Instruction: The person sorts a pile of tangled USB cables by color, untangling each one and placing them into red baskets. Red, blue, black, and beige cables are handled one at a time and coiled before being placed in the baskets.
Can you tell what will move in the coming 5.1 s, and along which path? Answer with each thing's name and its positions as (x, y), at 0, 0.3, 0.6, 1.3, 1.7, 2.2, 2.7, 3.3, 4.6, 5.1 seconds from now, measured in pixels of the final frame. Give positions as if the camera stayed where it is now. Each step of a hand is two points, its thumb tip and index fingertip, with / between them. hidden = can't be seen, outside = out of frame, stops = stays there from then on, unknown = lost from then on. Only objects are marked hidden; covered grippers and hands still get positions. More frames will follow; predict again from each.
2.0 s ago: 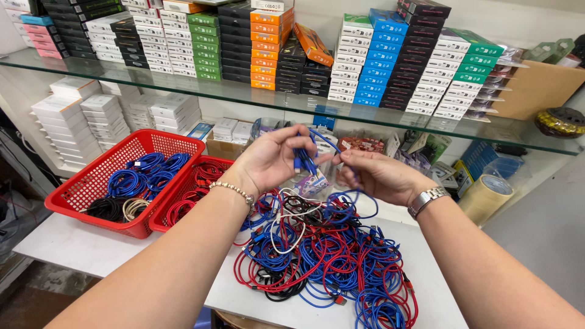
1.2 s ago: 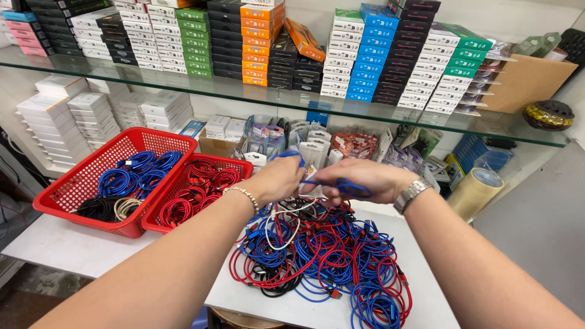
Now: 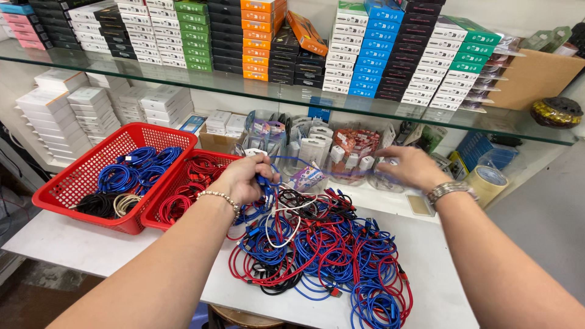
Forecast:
blue USB cable: (288, 169) (294, 175) (303, 175) (300, 183) (294, 146) (292, 176) (293, 157) (306, 164) (321, 174) (274, 174)
left hand: (265, 154)/(264, 160) (285, 146)/(289, 154) (304, 144)/(309, 150) (304, 163)/(309, 183) (282, 116)/(286, 118) (298, 153)/(301, 179) (293, 139)/(298, 145) (303, 144)/(309, 167) (321, 169)/(315, 167) (266, 161)/(263, 166)
right hand: (376, 166)/(376, 156) (317, 173)/(310, 171) (318, 160)/(312, 167) (325, 157)/(326, 168) (310, 180)/(302, 191) (333, 149)/(331, 157) (291, 198)/(282, 204) (313, 170)/(316, 155) (326, 175)/(322, 176) (283, 175)/(276, 174)

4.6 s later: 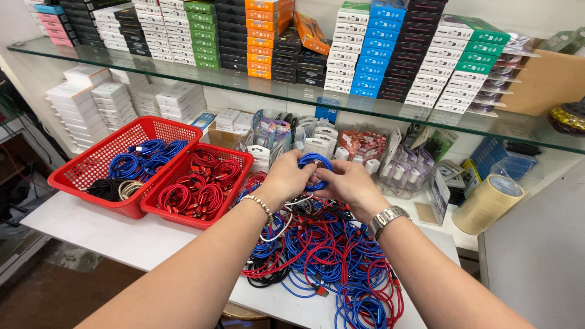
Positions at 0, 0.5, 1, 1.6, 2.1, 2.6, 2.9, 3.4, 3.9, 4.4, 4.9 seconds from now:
blue USB cable: (314, 171) (270, 169) (169, 148) (126, 161) (130, 163) stops
white USB cable: (278, 225) (278, 225) (278, 225) (278, 225) (278, 225) (278, 225) (278, 225) (278, 225) (298, 214) (317, 236) (321, 235)
left hand: (314, 166)/(310, 165) (262, 156)/(260, 161) (155, 141)/(155, 144) (105, 156)/(108, 154) (112, 162)/(109, 161) (149, 132)/(152, 132) (210, 140)/(214, 142) (270, 170)/(273, 171) (273, 188)/(273, 191) (313, 192)/(312, 195) (362, 209)/(360, 215)
right hand: (318, 172)/(315, 174) (278, 171)/(272, 170) (185, 143)/(183, 147) (141, 156)/(143, 158) (141, 158)/(148, 162) (160, 137)/(162, 141) (217, 144)/(218, 150) (285, 191)/(282, 196) (306, 206)/(304, 209) (356, 239)/(358, 239) (400, 217)/(400, 224)

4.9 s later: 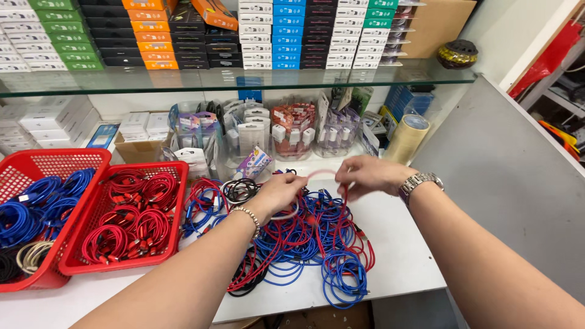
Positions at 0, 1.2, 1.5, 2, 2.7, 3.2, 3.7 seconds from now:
blue USB cable: (345, 276) (346, 184) (348, 164) (307, 141) (265, 154) (243, 147) (270, 142)
left hand: (305, 182)/(304, 187) (325, 172)/(321, 188) (278, 168)/(273, 173) (310, 132)/(310, 137) (193, 165)/(201, 164) (226, 159)/(222, 147) (254, 160)/(250, 176)
right hand: (339, 177)/(340, 183) (363, 170)/(358, 169) (384, 152)/(380, 155) (319, 129)/(300, 129) (315, 120)/(314, 133) (267, 142)/(265, 155) (271, 118)/(264, 120)

